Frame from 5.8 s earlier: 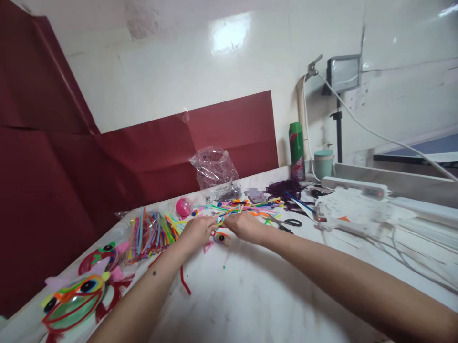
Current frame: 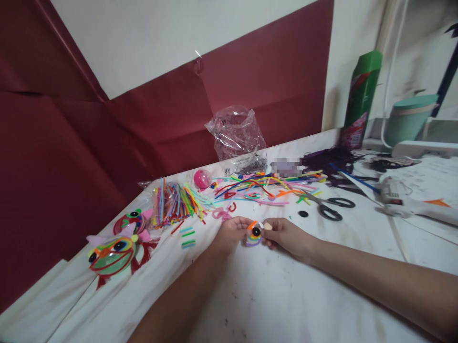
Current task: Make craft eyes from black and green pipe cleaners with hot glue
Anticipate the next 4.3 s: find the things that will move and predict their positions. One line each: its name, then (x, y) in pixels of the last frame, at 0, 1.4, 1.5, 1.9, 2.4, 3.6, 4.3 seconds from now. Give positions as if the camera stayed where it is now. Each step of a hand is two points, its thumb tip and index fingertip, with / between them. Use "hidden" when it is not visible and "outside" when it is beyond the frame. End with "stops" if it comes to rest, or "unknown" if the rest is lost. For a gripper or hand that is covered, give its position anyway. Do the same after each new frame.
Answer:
left hand: (258, 233)/(254, 226) (257, 240)/(256, 245) (256, 238)/(255, 243) (256, 236)/(252, 241) (256, 219)/(255, 216) (256, 226)/(260, 229) (262, 228)/(261, 230)
right hand: (258, 233)/(266, 236) (261, 238)/(262, 242) (259, 236)/(263, 242) (263, 221)/(268, 227) (263, 226)/(270, 227) (262, 226)/(266, 237) (265, 227)/(267, 233)

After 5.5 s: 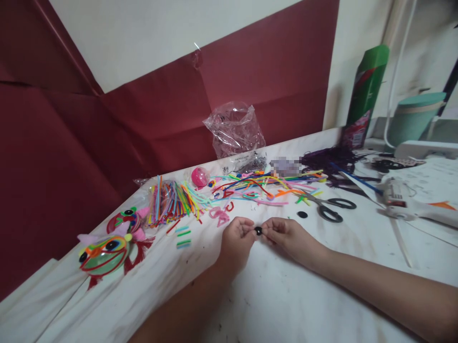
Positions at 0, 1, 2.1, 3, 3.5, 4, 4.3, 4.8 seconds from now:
small glossy black eye piece: (258, 231) hidden (254, 204) stops
flat black disc: (303, 214) (303, 214) (299, 212) (261, 235) (259, 241) (260, 243) (270, 246) (272, 250)
left hand: (256, 232)/(252, 225) (260, 238)/(266, 238) (258, 229)/(263, 225) (257, 242)/(257, 241) (252, 241)/(254, 243) (259, 244)/(257, 246) (250, 235)/(251, 238) (229, 224)/(235, 229)
right hand: (260, 230)/(263, 236) (264, 232)/(266, 236) (305, 210)/(301, 215) (259, 235)/(271, 248) (260, 240)/(264, 248) (262, 242)/(266, 250) (270, 246)/(277, 253) (306, 190)/(307, 195)

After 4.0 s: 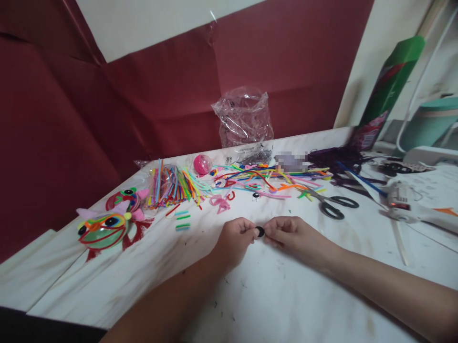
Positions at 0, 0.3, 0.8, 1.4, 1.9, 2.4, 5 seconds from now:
flat black disc: (260, 232) (269, 235) stops
left hand: (259, 231)/(257, 234) (251, 222)/(252, 225) (232, 210)/(237, 215) (207, 215)/(213, 220) (201, 230)/(202, 236) (207, 225)/(211, 230) (217, 162)/(215, 159)
right hand: (263, 230)/(266, 238) (269, 235)/(276, 242) (317, 182)/(315, 188) (313, 187)/(308, 182) (338, 160)/(333, 161) (329, 169)/(324, 169) (294, 208)/(284, 207)

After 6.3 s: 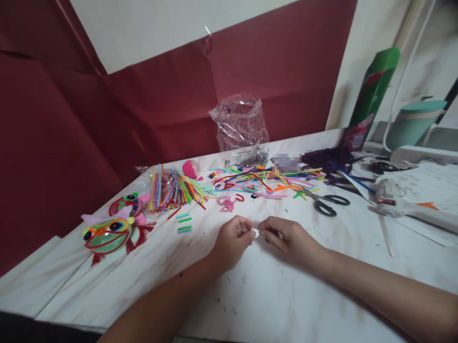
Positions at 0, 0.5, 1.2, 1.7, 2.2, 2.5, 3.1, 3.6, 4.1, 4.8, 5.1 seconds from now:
left hand: (257, 233)/(253, 230) (260, 238)/(257, 235) (261, 239)/(258, 236) (262, 238)/(258, 236) (261, 238)/(258, 236) (259, 240)/(259, 238) (260, 240)/(259, 238) (261, 234)/(258, 233) (249, 229)/(256, 226) (254, 233)/(257, 237) (252, 235)/(255, 239)
right hand: (264, 231)/(259, 235) (265, 234)/(263, 241) (265, 234)/(265, 242) (265, 235)/(264, 242) (264, 234)/(265, 242) (267, 237)/(266, 244) (267, 237)/(265, 244) (261, 230)/(264, 238) (260, 228)/(263, 232) (257, 234)/(262, 241) (262, 234)/(261, 238)

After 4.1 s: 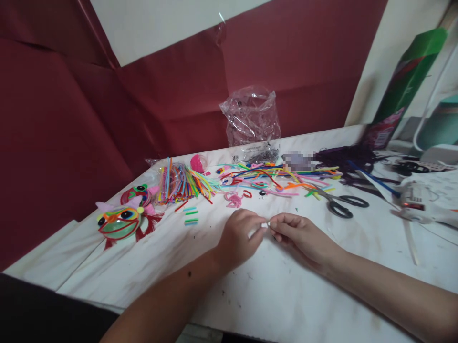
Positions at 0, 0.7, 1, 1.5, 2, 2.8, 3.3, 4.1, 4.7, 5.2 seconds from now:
left hand: (257, 224)/(263, 222) (261, 228)/(264, 233) (259, 230)/(262, 234) (262, 232)/(264, 237) (258, 230)/(263, 236) (243, 213)/(247, 217) (251, 227)/(255, 230) (268, 225)/(262, 229) (267, 227)/(264, 229) (263, 228)/(264, 231)
right hand: (269, 224)/(271, 228) (265, 229)/(269, 237) (270, 230)/(268, 234) (275, 232)/(272, 239) (268, 229)/(270, 235) (277, 213)/(282, 219) (274, 213)/(279, 218) (272, 227)/(265, 230) (271, 226)/(268, 230) (273, 228)/(271, 234)

